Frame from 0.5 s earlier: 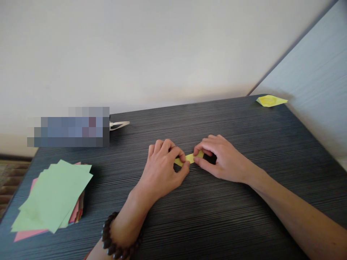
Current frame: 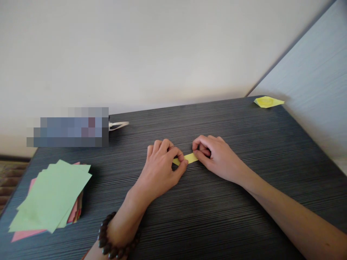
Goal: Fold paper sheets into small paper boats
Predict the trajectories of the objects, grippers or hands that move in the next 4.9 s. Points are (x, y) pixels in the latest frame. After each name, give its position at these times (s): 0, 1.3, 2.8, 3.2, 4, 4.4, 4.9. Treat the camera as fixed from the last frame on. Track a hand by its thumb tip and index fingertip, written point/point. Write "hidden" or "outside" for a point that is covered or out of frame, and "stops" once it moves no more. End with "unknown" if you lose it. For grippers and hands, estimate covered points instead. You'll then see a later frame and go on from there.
left hand: (185, 161)/(182, 161) (179, 157)/(182, 160) (172, 152)/(179, 151) (177, 154)/(184, 156) (183, 155)/(184, 159) (180, 157)/(185, 154) (180, 157)/(184, 154)
right hand: (196, 152)/(195, 153) (198, 156)/(196, 157) (209, 152)/(197, 151) (209, 152)/(197, 150) (201, 154)/(197, 158) (200, 156)/(195, 152) (198, 152)/(193, 153)

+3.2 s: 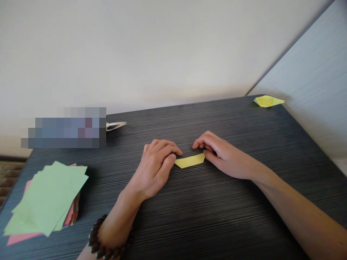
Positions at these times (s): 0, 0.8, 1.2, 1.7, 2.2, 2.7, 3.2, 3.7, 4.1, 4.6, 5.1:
yellow folded paper boat: (190, 160) (188, 155) (188, 153) (187, 152) (187, 153) (189, 158) (190, 159) (190, 160) (190, 159) (190, 157) (189, 156)
left hand: (175, 155)/(183, 157) (181, 156)/(182, 159) (178, 158)/(184, 155) (179, 158)/(183, 155) (178, 156)/(185, 154) (182, 161)/(186, 159) (183, 161)/(186, 161) (184, 160)/(187, 160) (184, 162)/(185, 165) (180, 163)/(182, 155) (178, 160)/(181, 157)
right hand: (208, 153)/(195, 150) (200, 155)/(196, 158) (199, 156)/(193, 153) (196, 153)/(192, 153) (195, 154)/(192, 154) (196, 159)/(193, 157) (197, 160)/(195, 161) (197, 160)/(193, 162) (197, 161)/(194, 164) (196, 159)/(192, 154) (195, 159)/(190, 161)

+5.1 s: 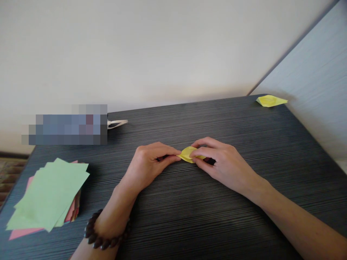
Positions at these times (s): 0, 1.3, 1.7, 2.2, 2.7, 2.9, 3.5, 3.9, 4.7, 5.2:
yellow folded paper boat: (190, 155) (190, 157) (190, 158) (188, 151) (187, 150) (185, 149) (184, 153) (185, 147) (186, 145) (199, 128)
left hand: (179, 158)/(182, 156) (182, 161)/(183, 163) (183, 161)/(183, 163) (182, 159)/(178, 145) (173, 157)/(174, 153) (171, 152)/(171, 150) (172, 153)/(174, 153) (173, 153)/(172, 148) (173, 151)/(173, 150) (178, 154)/(176, 143)
right hand: (197, 158)/(191, 160) (196, 161)/(192, 164) (196, 160)/(192, 162) (194, 159)/(193, 147) (199, 154)/(195, 149) (201, 152)/(198, 150) (199, 153)/(193, 154) (202, 149)/(196, 148) (203, 144)/(200, 144) (223, 125)/(218, 128)

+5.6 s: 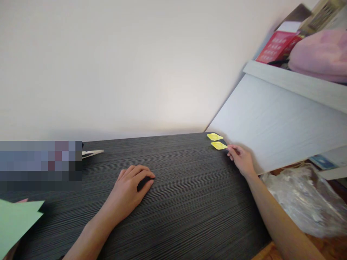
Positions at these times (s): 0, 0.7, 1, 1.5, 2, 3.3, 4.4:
small green paper sheet: (11, 222) (11, 222) (11, 222) (11, 222) (11, 222) (154, 171) (148, 171)
left hand: (152, 179)/(155, 178) (153, 181)/(152, 177) (153, 181)/(152, 177) (158, 186)/(162, 184) (166, 208)/(168, 203) (147, 168)/(149, 161) (144, 166)/(143, 162)
right hand: (230, 146)/(229, 147) (226, 145)/(226, 143) (227, 144)/(227, 142) (214, 151)/(216, 147) (37, 219)/(64, 211) (161, 170)/(160, 166) (159, 175)/(159, 171)

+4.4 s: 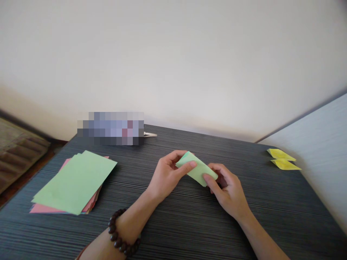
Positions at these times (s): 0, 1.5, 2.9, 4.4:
small green paper sheet: (196, 169) (200, 175) (208, 175) (208, 175)
right hand: (205, 177)/(204, 173) (206, 174)/(205, 175) (216, 170)/(216, 168) (215, 171)/(217, 168)

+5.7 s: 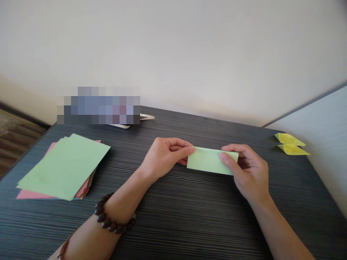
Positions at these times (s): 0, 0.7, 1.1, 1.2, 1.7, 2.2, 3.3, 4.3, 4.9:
small green paper sheet: (211, 161) (211, 170) (217, 191) (216, 192) (212, 187) (202, 172) (205, 162) (209, 169) (212, 167)
left hand: (196, 149)/(195, 150) (200, 155)/(200, 164) (208, 174)/(208, 184) (208, 174)/(207, 183) (205, 168)/(206, 175) (195, 153)/(193, 158) (197, 153)/(193, 152) (191, 160)/(192, 162) (205, 168)/(207, 167)
right hand: (221, 156)/(223, 152) (220, 163)/(217, 153) (215, 176)/(211, 177) (215, 175)/(212, 177) (215, 173)/(214, 175) (222, 170)/(220, 172) (219, 160)/(215, 162) (219, 163)/(217, 167) (213, 163)/(214, 155)

